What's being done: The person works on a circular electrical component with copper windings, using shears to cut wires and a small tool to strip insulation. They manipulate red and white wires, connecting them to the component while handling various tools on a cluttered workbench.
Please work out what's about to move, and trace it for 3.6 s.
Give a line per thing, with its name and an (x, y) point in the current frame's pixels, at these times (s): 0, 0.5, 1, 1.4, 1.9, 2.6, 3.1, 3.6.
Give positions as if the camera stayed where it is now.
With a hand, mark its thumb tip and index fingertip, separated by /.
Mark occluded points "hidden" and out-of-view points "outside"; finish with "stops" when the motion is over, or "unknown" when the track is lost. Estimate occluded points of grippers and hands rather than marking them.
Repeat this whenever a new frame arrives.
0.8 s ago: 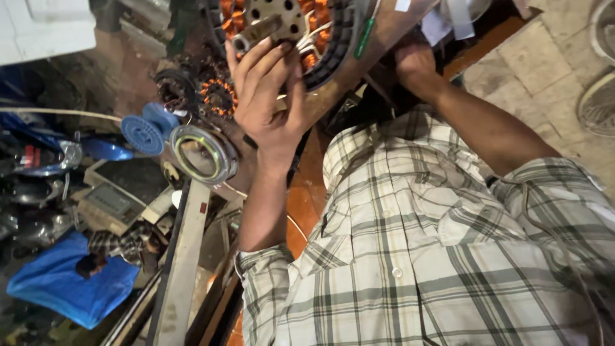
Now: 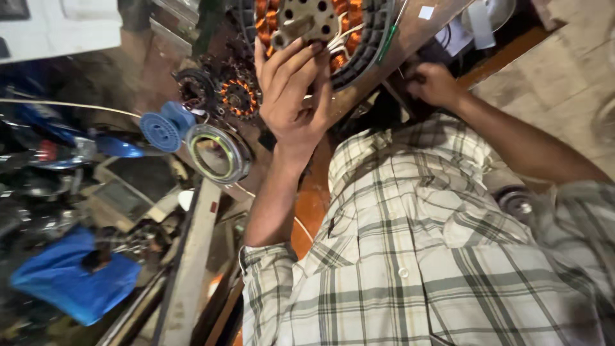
small white insulation strip: (402, 74) (402, 91) hidden hidden hidden outside (359, 50) (362, 43)
left hand: (324, 68)/(324, 55) (324, 65)/(323, 54) (328, 62)/(323, 53) (328, 59)/(326, 51) (329, 60)/(325, 50) (329, 56)/(326, 47) (331, 51)/(329, 40) (330, 50)/(328, 40)
right hand: (405, 83)/(403, 72) (445, 85)/(425, 75) outside (435, 14)/outside (440, 19)/(418, 19) outside/(485, 9) (365, 60)/(378, 59) (370, 56)/(386, 57)

